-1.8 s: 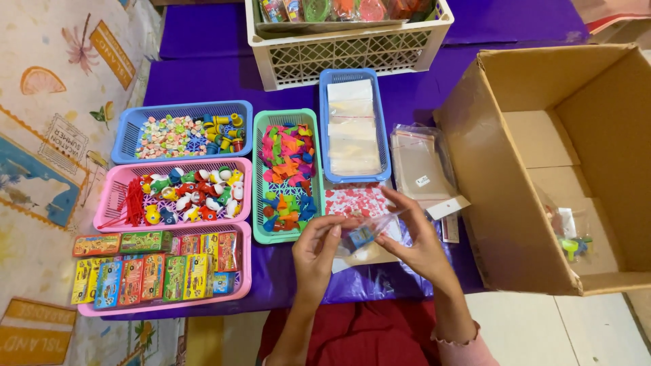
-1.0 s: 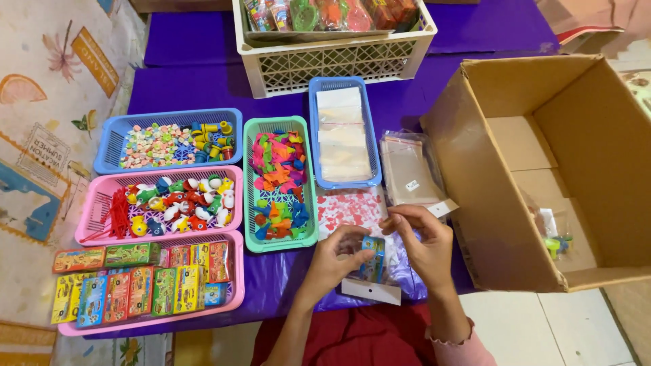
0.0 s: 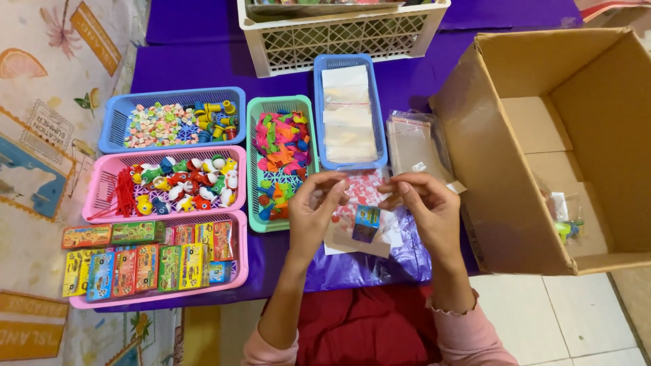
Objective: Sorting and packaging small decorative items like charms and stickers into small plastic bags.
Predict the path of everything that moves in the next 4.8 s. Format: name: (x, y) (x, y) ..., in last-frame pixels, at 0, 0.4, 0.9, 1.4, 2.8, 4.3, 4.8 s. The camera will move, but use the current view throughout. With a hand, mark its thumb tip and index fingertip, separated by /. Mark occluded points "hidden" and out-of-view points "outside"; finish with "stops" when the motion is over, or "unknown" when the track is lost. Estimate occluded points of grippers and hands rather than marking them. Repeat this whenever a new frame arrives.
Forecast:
left hand: (343, 184)/(343, 174) (349, 187)/(344, 176) (348, 193)/(353, 188) (349, 213)/(352, 204) (336, 208)/(342, 204) stops
right hand: (400, 183)/(392, 176) (401, 182)/(395, 173) (408, 190)/(403, 180) (405, 199)/(401, 191) (402, 201)/(395, 200) (412, 201)/(407, 215) (412, 201)/(406, 218)

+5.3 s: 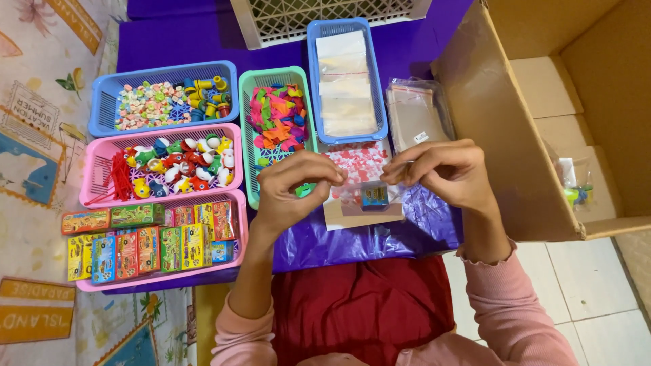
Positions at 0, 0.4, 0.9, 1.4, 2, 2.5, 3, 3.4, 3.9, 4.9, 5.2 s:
clear bag with small blue box: (371, 195) (371, 196) (370, 195) (365, 198) (358, 199) (352, 194) (347, 193) (340, 191) (342, 199) (374, 212) (378, 212)
left hand: (335, 176)/(340, 179) (333, 178)/(341, 184) (327, 179)/(333, 185) (321, 180)/(325, 184) (312, 179)/(316, 183) (305, 177)/(312, 179) (318, 177)/(309, 173) (311, 174)/(300, 162) (336, 198)/(330, 172) (348, 205)/(352, 202) (361, 205)/(362, 201)
right hand: (409, 169)/(407, 189) (408, 170)/(407, 188) (401, 166)/(404, 185) (393, 168)/(394, 184) (386, 170)/(387, 186) (380, 166)/(378, 181) (390, 164)/(377, 175) (355, 180)/(369, 176) (345, 192)/(339, 171) (380, 193)/(386, 198) (389, 203)/(388, 199)

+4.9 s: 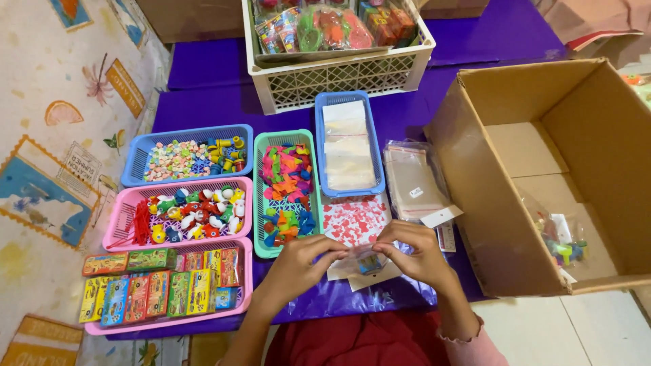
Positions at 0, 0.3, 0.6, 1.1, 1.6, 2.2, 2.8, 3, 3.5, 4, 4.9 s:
clear bag with small blue box: (367, 263) (370, 266) (362, 275) (360, 278) (361, 280) (350, 280) (351, 286) (360, 292) (369, 298) (322, 273) (365, 270)
left hand: (344, 256)/(348, 253) (354, 256)/(356, 252) (359, 255)/(359, 254) (342, 262)/(347, 257) (333, 266)/(331, 262) (313, 260)/(314, 261) (336, 271)/(345, 274) (347, 277)/(353, 278) (352, 279)/(349, 279) (285, 255)/(290, 258) (371, 261)/(367, 238)
right hand: (372, 246)/(378, 251) (379, 255)/(380, 251) (367, 251)/(369, 264) (368, 251)/(367, 260) (367, 255)/(369, 264) (354, 262)/(355, 268) (349, 272)/(353, 279) (366, 277)/(366, 281) (384, 280)/(370, 268) (339, 292)/(334, 230) (372, 281)/(376, 247)

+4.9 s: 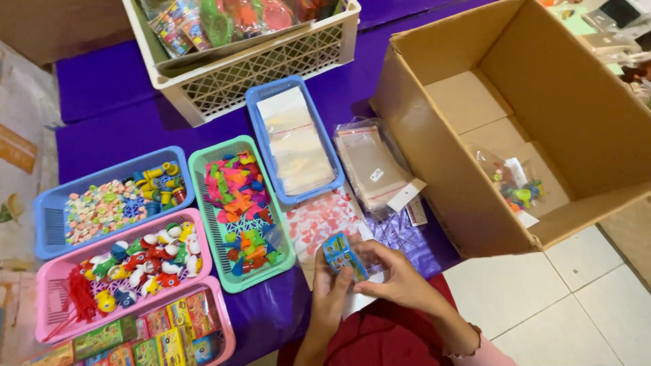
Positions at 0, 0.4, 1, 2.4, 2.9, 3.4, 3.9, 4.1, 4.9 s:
clear bag with small blue box: (346, 259) (410, 238) (500, 143) stops
empty clear bag with white header: (376, 169) (376, 169) (376, 169) (376, 169) (376, 169) (376, 169) (374, 172) (378, 179) (316, 278)
left hand: (347, 266)/(338, 240) (357, 255)/(355, 226) (346, 238)/(340, 214) (254, 275)/(226, 254) (266, 275)/(232, 249) (266, 273)/(244, 248) (268, 268)/(253, 247) (272, 266)/(262, 245) (268, 314)/(297, 262)
right hand: (353, 289)/(349, 250) (434, 264)/(453, 226) (561, 189)/(614, 161) (362, 217)/(365, 179) (354, 210)/(351, 181) (376, 187)/(374, 168) (394, 210)/(374, 191) (389, 214)/(375, 208) (346, 267)/(339, 262)

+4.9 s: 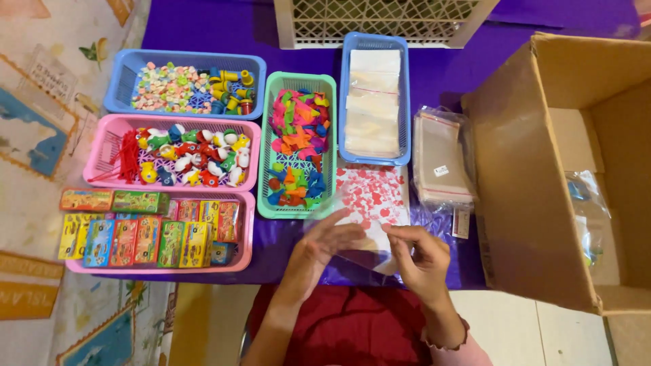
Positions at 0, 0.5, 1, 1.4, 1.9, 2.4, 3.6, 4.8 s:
empty clear bag with white header: (356, 236) (296, 232) (337, 248) (346, 246) (352, 250) (331, 260) (220, 256) (217, 260)
left hand: (313, 245)/(348, 212) (266, 224)/(278, 212) (332, 233)/(335, 227) (345, 242)/(353, 233) (347, 258)/(349, 234) (319, 260)/(324, 257) (196, 275)/(212, 265) (193, 274)/(213, 265)
right hand: (394, 237)/(389, 230) (341, 243)/(328, 230) (360, 246)/(351, 239) (354, 245)/(347, 229) (364, 247)/(362, 246) (351, 260)/(351, 263) (231, 181)/(226, 183) (242, 165)/(239, 153)

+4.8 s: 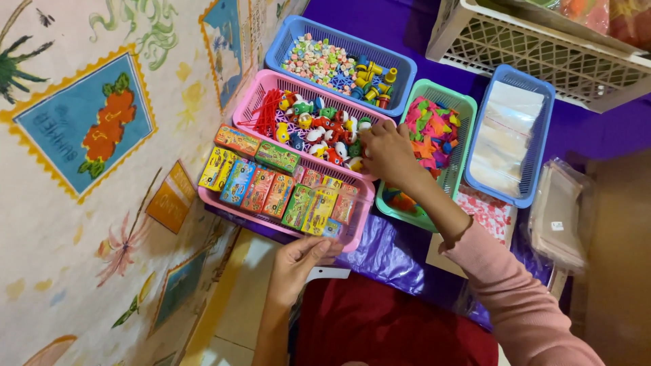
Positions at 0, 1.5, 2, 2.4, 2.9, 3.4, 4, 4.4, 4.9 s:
empty clear bag with white header: (332, 236) (333, 233) (346, 235) (348, 238) (375, 234) (416, 220) (445, 207) (458, 207) (460, 209)
small orange fish toy: hidden hidden hidden hidden (421, 133) (475, 137) (498, 160) (498, 177) (501, 184)
small yellow fish toy: hidden hidden hidden hidden (444, 152) (490, 155) (520, 176) (532, 187) (537, 191)
left hand: (328, 244)/(339, 240) (327, 240)/(337, 238) (340, 244)/(347, 242) (344, 246)/(351, 246) (371, 243)/(376, 241) (407, 230)/(409, 229) (437, 223)/(437, 218) (438, 221)/(439, 216) (444, 224)/(443, 217)
right hand: (366, 155)/(367, 143) (375, 139)/(361, 135) (372, 151)/(369, 136) (374, 149)/(374, 142) (433, 140)/(421, 129) (492, 134)/(470, 126) (513, 160)/(495, 150) (506, 180)/(490, 162) (505, 187)/(501, 167)

